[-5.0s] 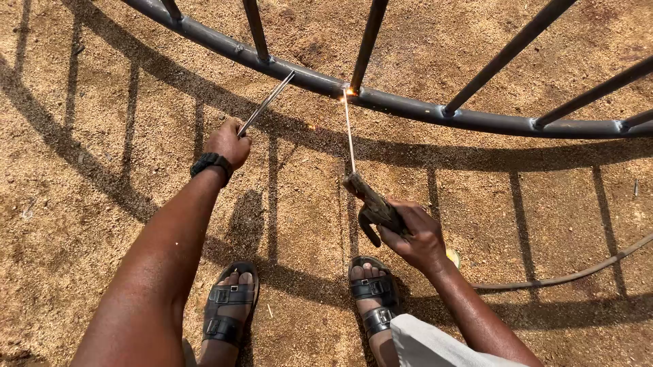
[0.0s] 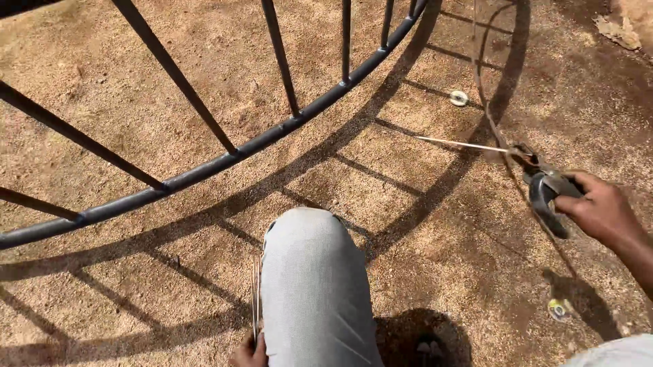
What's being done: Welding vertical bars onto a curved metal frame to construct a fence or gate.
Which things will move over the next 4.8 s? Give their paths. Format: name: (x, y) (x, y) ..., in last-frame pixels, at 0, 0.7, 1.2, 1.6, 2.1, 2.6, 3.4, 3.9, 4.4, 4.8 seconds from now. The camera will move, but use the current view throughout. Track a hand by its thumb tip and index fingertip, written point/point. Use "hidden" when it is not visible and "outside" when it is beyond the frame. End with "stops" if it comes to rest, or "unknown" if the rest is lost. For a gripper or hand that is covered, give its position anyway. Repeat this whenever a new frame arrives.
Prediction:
black and yellow electrode holder with clamped rod: (546, 186) (376, 187) (358, 185) (353, 186) (347, 191) (347, 192) (347, 196) (346, 196) (346, 199) (343, 202)
bunch of spare welding rods: hidden (237, 231) (346, 195) (347, 192) (343, 195) (340, 193) (335, 195) stops
right hand: (559, 207)/(559, 183) (385, 184)/(371, 184) (348, 194)/(351, 185) (337, 204)/(348, 179) (337, 207)/(345, 185) (334, 214)/(345, 186) (336, 211)/(346, 191) (337, 208)/(344, 192) (340, 211)/(343, 199) (337, 214)/(341, 202)

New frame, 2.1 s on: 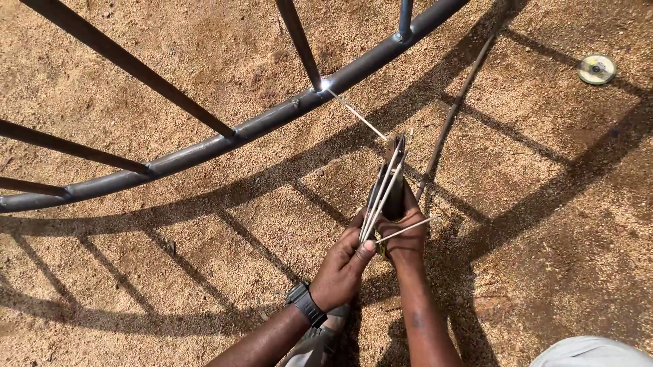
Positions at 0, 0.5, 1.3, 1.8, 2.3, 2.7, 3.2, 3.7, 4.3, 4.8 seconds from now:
bunch of spare welding rods: (381, 198) (376, 195) (369, 196) (369, 196) (370, 200) (367, 199) (365, 197) (362, 196) stops
left hand: (372, 243)/(381, 243) (370, 242)/(376, 249) (366, 244)/(377, 243) (366, 243)/(377, 241) (366, 247)/(377, 237) (364, 247)/(376, 240) (361, 245)/(372, 250) stops
right hand: (370, 211)/(390, 176) (367, 216)/(390, 177) (370, 212)/(391, 182) (372, 209)/(388, 184) (377, 213)/(386, 192) (374, 212)/(384, 192) (370, 211)/(380, 193) (371, 211)/(379, 196) (369, 211)/(374, 197) (368, 211)/(374, 201)

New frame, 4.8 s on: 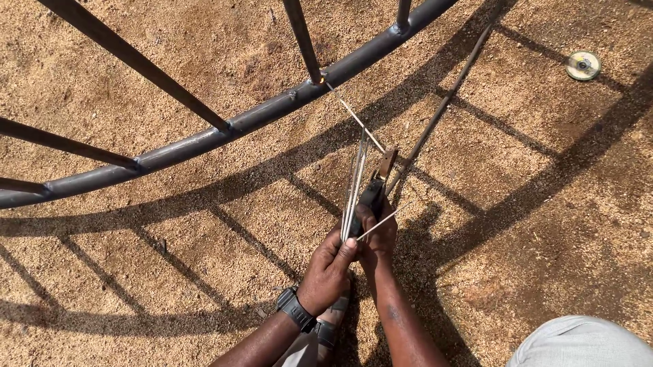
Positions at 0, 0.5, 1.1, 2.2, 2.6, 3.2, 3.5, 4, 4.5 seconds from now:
black and yellow electrode holder with clamped rod: (373, 194) (373, 194) (377, 196) (372, 193) (375, 194) (387, 169) (411, 153) (411, 149) (412, 147)
bunch of spare welding rods: (353, 194) (352, 194) (353, 195) (345, 189) (346, 188) (367, 179) (417, 167) (411, 160) (409, 158)
left hand: (352, 242)/(363, 244) (351, 242)/(363, 242) (351, 243)/(363, 244) (350, 239)/(362, 242) (350, 240)/(361, 242) (371, 223)/(384, 220) (411, 210)/(426, 201) (410, 206)/(418, 213) (408, 202)/(413, 213)
right hand: (361, 208)/(366, 198) (361, 209)/(366, 198) (364, 210)/(370, 197) (355, 208)/(365, 194) (355, 214)/(374, 190) (367, 204)/(403, 149) (409, 203)/(425, 136) (404, 193)/(422, 131) (401, 188)/(430, 126)

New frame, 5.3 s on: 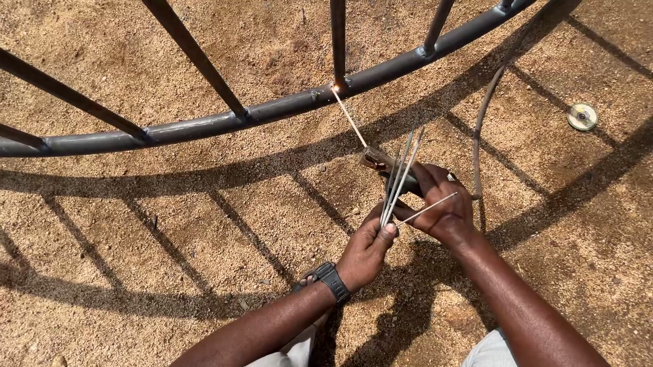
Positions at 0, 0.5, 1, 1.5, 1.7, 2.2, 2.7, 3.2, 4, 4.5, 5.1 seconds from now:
left hand: (392, 227)/(395, 239) (389, 230)/(390, 246) (388, 227)/(395, 233) (387, 227)/(390, 236) (387, 228)/(389, 246) (386, 227)/(392, 238) (387, 226)/(391, 214) (387, 227)/(394, 233) (387, 228)/(392, 233) (387, 227)/(393, 228) (386, 226)/(392, 224)
right hand: (386, 212)/(415, 160) (383, 215)/(407, 170) stops

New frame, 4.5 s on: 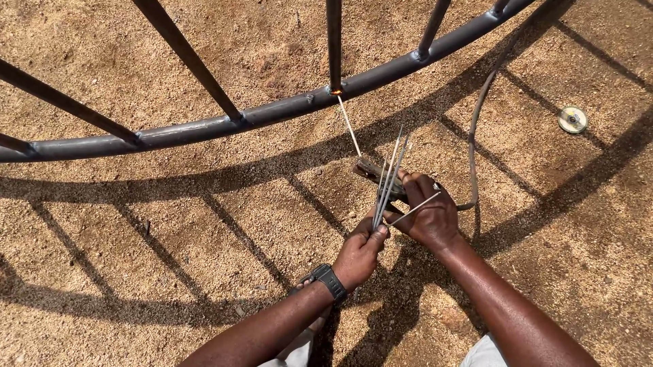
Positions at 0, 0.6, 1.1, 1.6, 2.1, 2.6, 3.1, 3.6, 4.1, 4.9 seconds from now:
black and yellow electrode holder with clamped rod: (388, 181) (387, 179) (387, 181) (388, 181) (388, 180) (387, 180) (389, 181) (387, 181) (385, 183) (348, 189)
bunch of spare welding rods: (387, 185) (385, 182) (385, 183) (386, 184) (386, 182) (385, 182) (387, 184) (384, 185) (382, 190) (338, 214)
left hand: (383, 229)/(389, 230) (382, 227)/(388, 226) (383, 227)/(390, 222) (383, 229)/(389, 220) (383, 228)/(391, 228) (383, 226)/(388, 230) (382, 229)/(388, 230) (380, 228)/(386, 233) (377, 230)/(379, 213) (329, 250)/(333, 250)
right hand: (381, 213)/(403, 172) (380, 214)/(402, 171) (380, 213)/(403, 170) (379, 213)/(402, 172) (381, 215)/(402, 171) (381, 215)/(402, 170) (379, 214)/(403, 173) (379, 216)/(400, 171) (375, 215)/(398, 174) (337, 228)/(354, 184)

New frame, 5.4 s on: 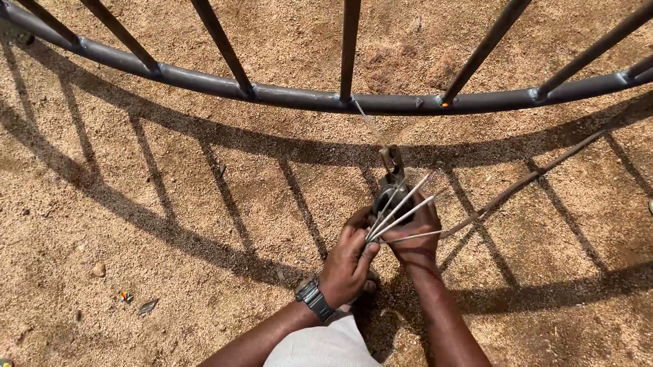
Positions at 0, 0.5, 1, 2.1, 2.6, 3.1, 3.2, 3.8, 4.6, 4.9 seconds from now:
black and yellow electrode holder with clamped rod: (396, 192) (390, 197) (389, 197) (374, 194) stops
bunch of spare welding rods: (393, 215) (381, 206) (380, 204) (329, 214) (332, 215) stops
left hand: (377, 243)/(378, 237) (373, 239)/(378, 234) (371, 239)/(375, 241) (337, 217)/(349, 217) stops
right hand: (372, 216)/(401, 194) (367, 219)/(402, 189) (364, 221)/(398, 187) (378, 208)/(384, 182) stops

